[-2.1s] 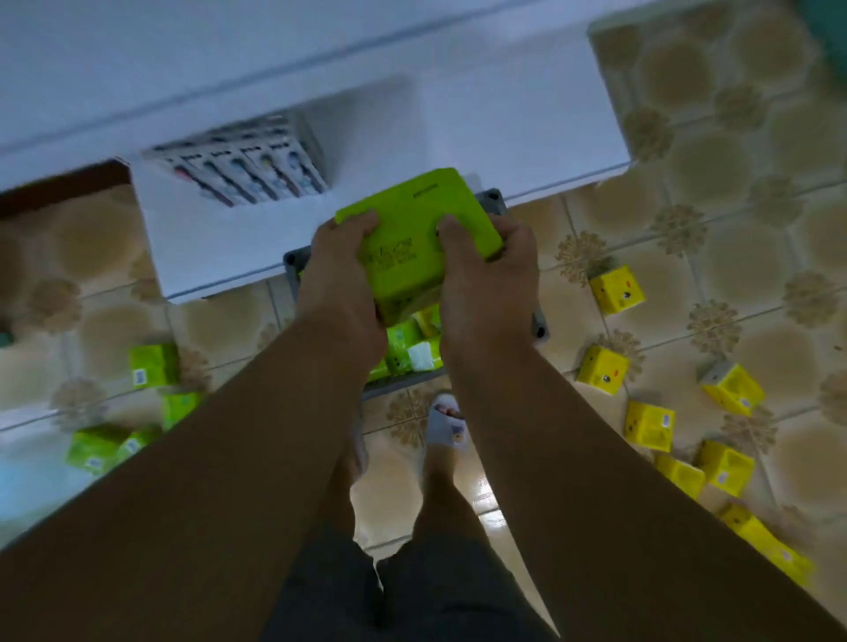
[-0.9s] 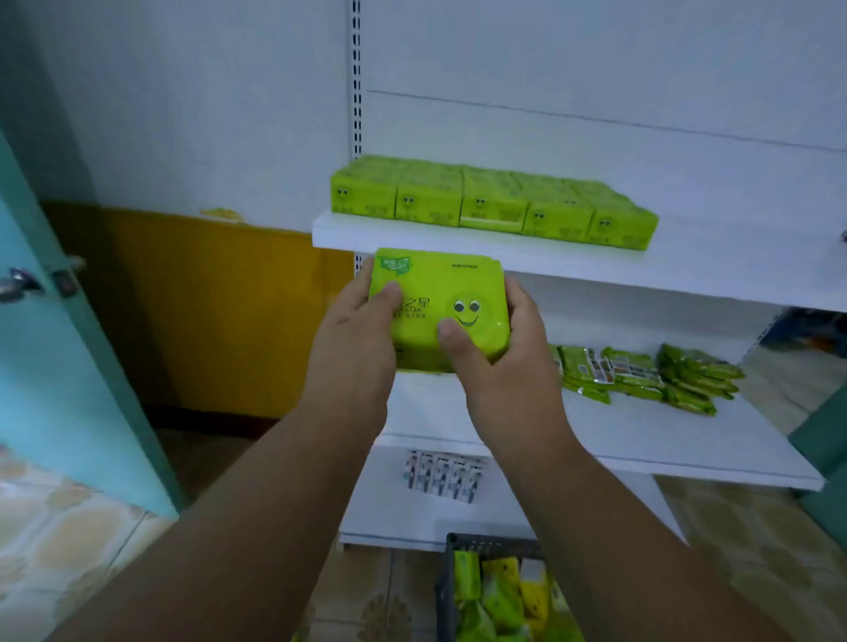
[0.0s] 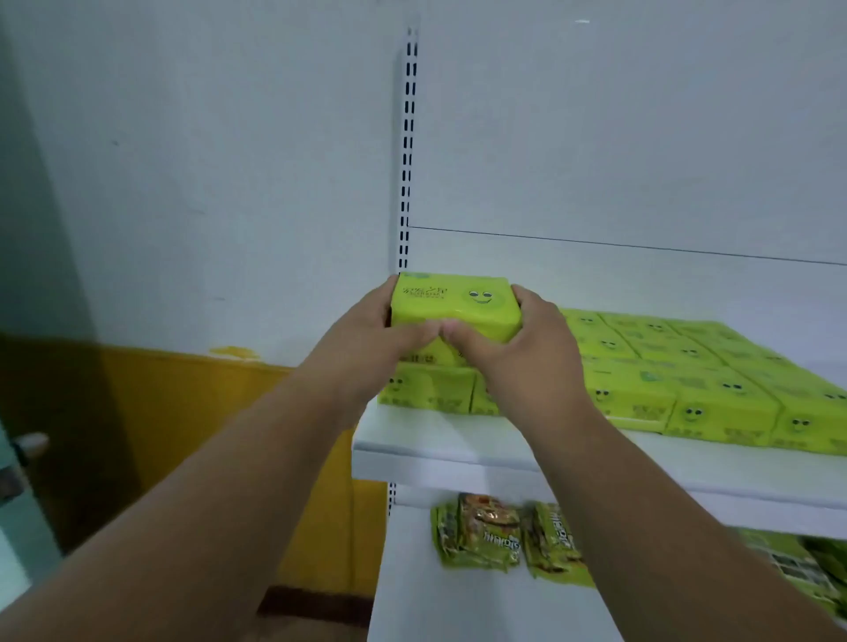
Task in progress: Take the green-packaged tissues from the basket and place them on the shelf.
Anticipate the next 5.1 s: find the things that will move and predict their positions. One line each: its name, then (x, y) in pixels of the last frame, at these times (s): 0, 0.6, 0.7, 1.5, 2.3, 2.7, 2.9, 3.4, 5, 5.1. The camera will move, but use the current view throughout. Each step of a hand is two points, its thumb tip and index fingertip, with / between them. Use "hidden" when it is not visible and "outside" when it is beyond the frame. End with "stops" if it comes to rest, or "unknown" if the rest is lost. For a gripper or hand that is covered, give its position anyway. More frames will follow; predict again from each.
green tissue pack: (454, 315) (458, 300) (460, 302) (449, 296) (411, 280) stops
left hand: (438, 330)/(447, 292) (420, 287)/(428, 278) (419, 289)/(428, 281) (409, 287)/(411, 281) (833, 499)/outside outside outside outside outside outside
right hand: (440, 321)/(480, 297) (444, 290)/(466, 266) (446, 292)/(465, 271) (441, 279)/(459, 255) outside/(842, 442) outside outside outside outside outside

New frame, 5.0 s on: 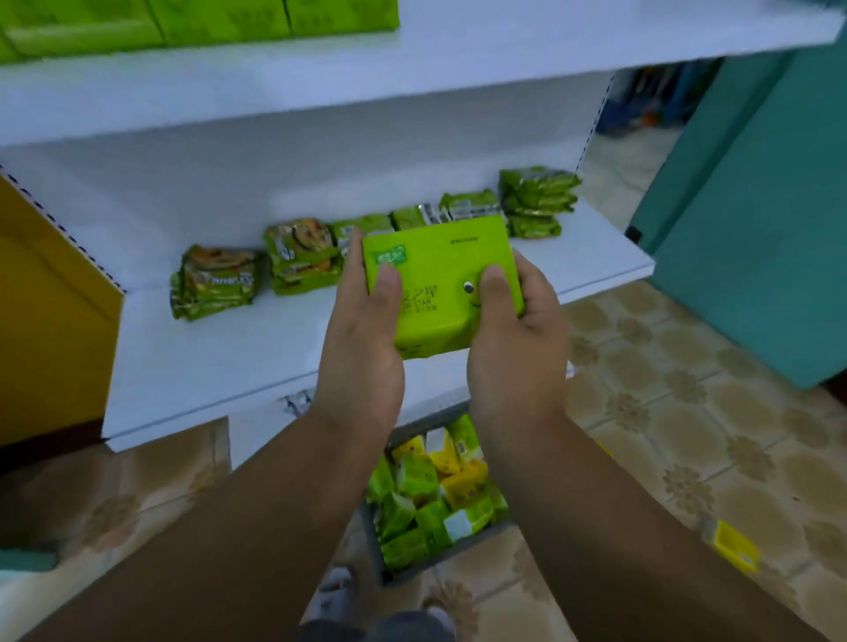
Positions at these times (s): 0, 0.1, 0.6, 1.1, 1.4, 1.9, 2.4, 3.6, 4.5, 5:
green tissue pack: (439, 285) (415, 239) outside outside outside outside outside hidden hidden hidden
left hand: (391, 259)/(364, 224) (344, 207)/(314, 168) outside outside outside outside outside (495, 345)/(510, 318) (456, 512)/(455, 495) (458, 503)/(447, 494)
right hand: (499, 266)/(503, 245) (474, 218)/(479, 190) outside outside outside outside outside (511, 348)/(521, 305) (457, 517)/(472, 497) (480, 493)/(482, 482)

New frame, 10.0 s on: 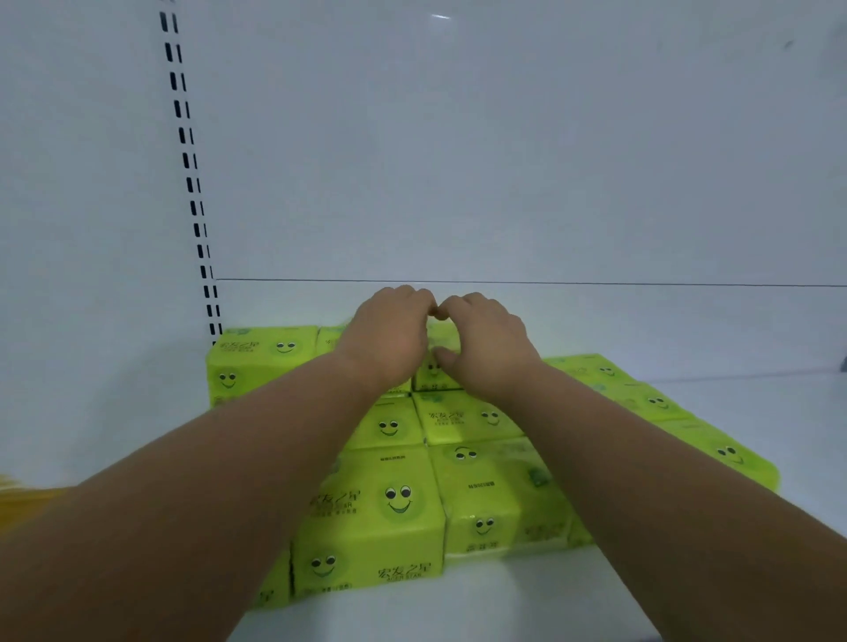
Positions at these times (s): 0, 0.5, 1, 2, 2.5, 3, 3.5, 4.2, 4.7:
left hand: (412, 316)/(432, 304) (737, 419)/(755, 374) outside outside outside outside outside unknown
right hand: (435, 347)/(439, 311) (752, 434)/(780, 394) outside outside outside outside outside unknown

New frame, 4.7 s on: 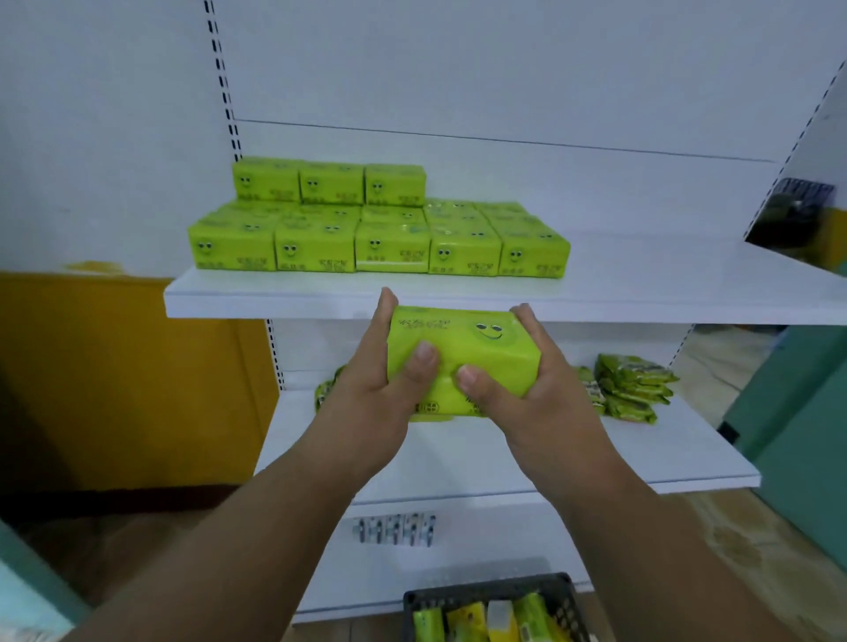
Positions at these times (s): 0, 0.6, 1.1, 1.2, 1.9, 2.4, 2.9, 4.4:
green tissue pack: (459, 357) (495, 210) (459, 172) (461, 168) (448, 185) (454, 174) stops
left hand: (433, 344)/(394, 287) (482, 199)/(427, 171) (451, 177)/(431, 147) (450, 177)/(437, 159) (438, 190)/(427, 172) (454, 154)/(462, 138) (596, 323)/(610, 300) outside/(464, 636)
right hand: (463, 378)/(519, 299) (497, 217)/(526, 173) (454, 177)/(489, 148) (457, 178)/(485, 149) (454, 196)/(467, 173) (461, 164)/(465, 138) (612, 326)/(618, 293) outside

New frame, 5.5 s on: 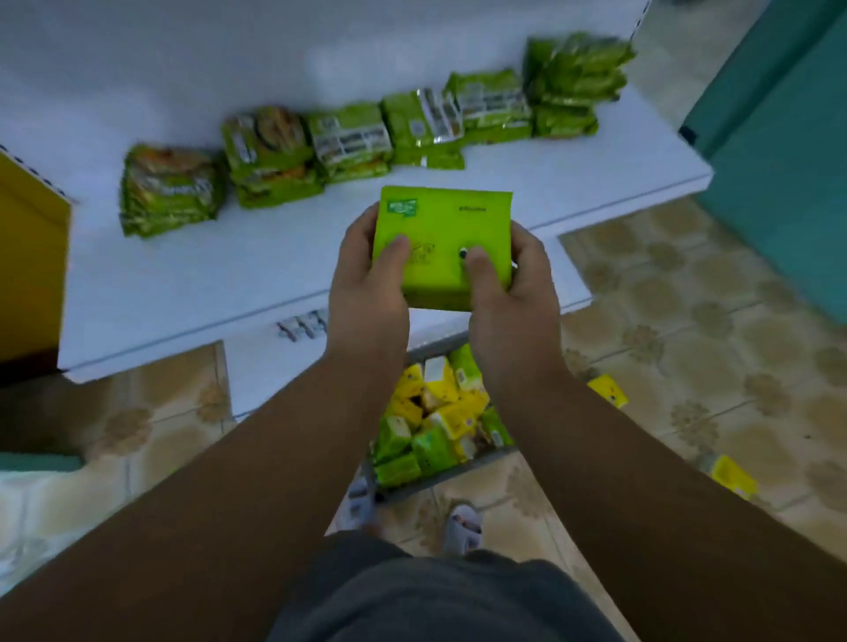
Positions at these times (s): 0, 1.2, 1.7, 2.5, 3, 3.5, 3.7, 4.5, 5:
green tissue pack: (443, 246) hidden outside outside outside outside outside hidden hidden

